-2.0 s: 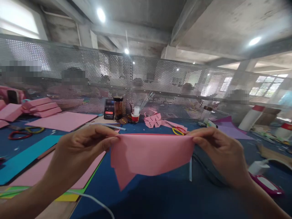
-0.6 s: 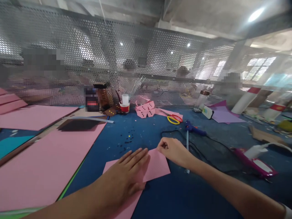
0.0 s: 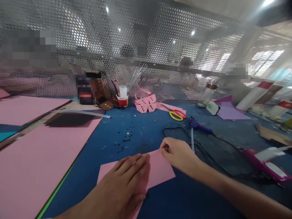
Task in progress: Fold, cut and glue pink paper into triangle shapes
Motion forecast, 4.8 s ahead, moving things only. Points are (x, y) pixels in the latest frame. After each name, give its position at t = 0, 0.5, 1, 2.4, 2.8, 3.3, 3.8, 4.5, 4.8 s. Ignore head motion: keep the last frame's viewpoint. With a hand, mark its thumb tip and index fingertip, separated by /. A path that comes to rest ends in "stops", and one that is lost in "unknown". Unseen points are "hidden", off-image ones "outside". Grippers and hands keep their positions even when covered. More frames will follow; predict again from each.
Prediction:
folded pink paper sheet: (151, 172) (152, 174) (152, 174) (151, 177) (152, 177) (151, 176) (143, 180) (137, 181) (136, 182)
left hand: (141, 190)/(154, 165) (142, 191)/(154, 167) (141, 190)/(153, 168) (141, 190)/(153, 171) (142, 191)/(153, 171) (140, 190)/(149, 169) (134, 198)/(133, 171) (120, 194)/(123, 170) (115, 192)/(122, 171)
right hand: (165, 150)/(163, 151) (166, 150)/(164, 152) (165, 150)/(163, 152) (158, 163)/(149, 160) (158, 162)/(151, 160) (163, 159)/(156, 159) (167, 157)/(161, 158) (169, 156)/(164, 158) (169, 156)/(164, 158)

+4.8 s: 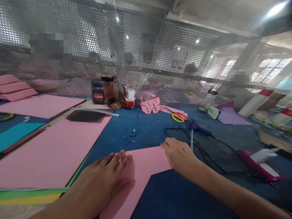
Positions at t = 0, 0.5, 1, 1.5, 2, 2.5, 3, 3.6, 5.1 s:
folded pink paper sheet: (141, 169) (140, 170) (138, 170) (132, 156) (129, 155) (128, 159) (131, 161) (136, 164) (137, 169)
left hand: (123, 176)/(129, 160) (124, 172)/(128, 162) (121, 160)/(129, 150) (121, 139)/(118, 141) (114, 134)/(114, 141) (115, 133)/(115, 142) (115, 134)/(116, 141) (123, 141)/(121, 147) (142, 144)/(145, 144)
right hand: (170, 151)/(165, 152) (169, 148)/(165, 147) (167, 146)/(166, 147) (171, 130)/(170, 130) (173, 128)/(171, 130) (168, 133)/(166, 135) (168, 132)/(168, 137) (168, 137)/(167, 139) (152, 145)/(151, 142)

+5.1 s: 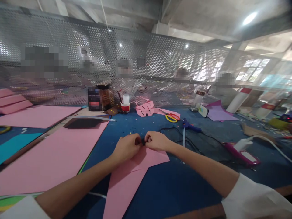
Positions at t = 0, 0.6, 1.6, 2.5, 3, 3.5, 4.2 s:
left hand: (138, 144)/(141, 144) (138, 144)/(140, 145) (140, 143)/(140, 144) (141, 144)/(140, 144) (138, 145)/(140, 144) (135, 146)/(138, 143) (126, 148)/(129, 144)
right hand: (147, 145)/(146, 142) (155, 143)/(152, 140) (163, 142)/(156, 139) (155, 144)/(153, 143) stops

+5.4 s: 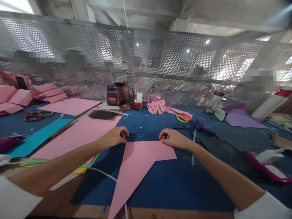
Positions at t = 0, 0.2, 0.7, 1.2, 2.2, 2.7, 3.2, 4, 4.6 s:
folded pink paper sheet: (139, 162) (139, 161) (137, 161) (137, 154) (142, 144) (146, 143) (144, 150) (146, 159) (147, 160)
left hand: (126, 141)/(127, 137) (126, 139)/(128, 136) (132, 134)/(132, 134) (127, 125)/(135, 129) (141, 129)/(142, 128) (136, 133)/(146, 126) (140, 123)/(141, 124) (146, 131)/(148, 133) (148, 131)/(150, 132)
right hand: (162, 141)/(161, 140) (163, 140)/(161, 140) (151, 165)/(147, 149) (158, 136)/(155, 138) (160, 121)/(160, 120) (163, 123)/(163, 123) (162, 130)/(158, 127) (161, 135)/(160, 135) (152, 132)/(151, 135)

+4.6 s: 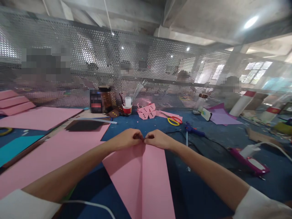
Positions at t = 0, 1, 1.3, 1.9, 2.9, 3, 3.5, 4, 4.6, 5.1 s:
left hand: (140, 141)/(142, 142) (142, 142)/(142, 143) (142, 142)/(142, 143) (141, 142)/(143, 141) (143, 163)/(146, 150) (143, 164)/(146, 149) (140, 162)/(145, 148) (141, 172)/(146, 153) stops
right hand: (145, 141)/(144, 144) (145, 142)/(144, 144) (145, 141)/(145, 144) (150, 141)/(154, 145) (157, 145)/(154, 144) (158, 145)/(154, 144) (154, 140)/(154, 136) (160, 149)/(153, 150) (160, 149)/(155, 150) (161, 151)/(155, 151)

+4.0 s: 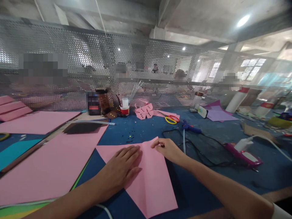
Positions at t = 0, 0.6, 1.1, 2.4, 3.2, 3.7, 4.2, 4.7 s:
left hand: (140, 170)/(144, 152) (141, 169)/(145, 151) (141, 169)/(145, 151) (141, 174)/(147, 154) (141, 174)/(146, 155) (142, 176)/(148, 155) (142, 177)/(148, 158) (143, 180)/(149, 158)

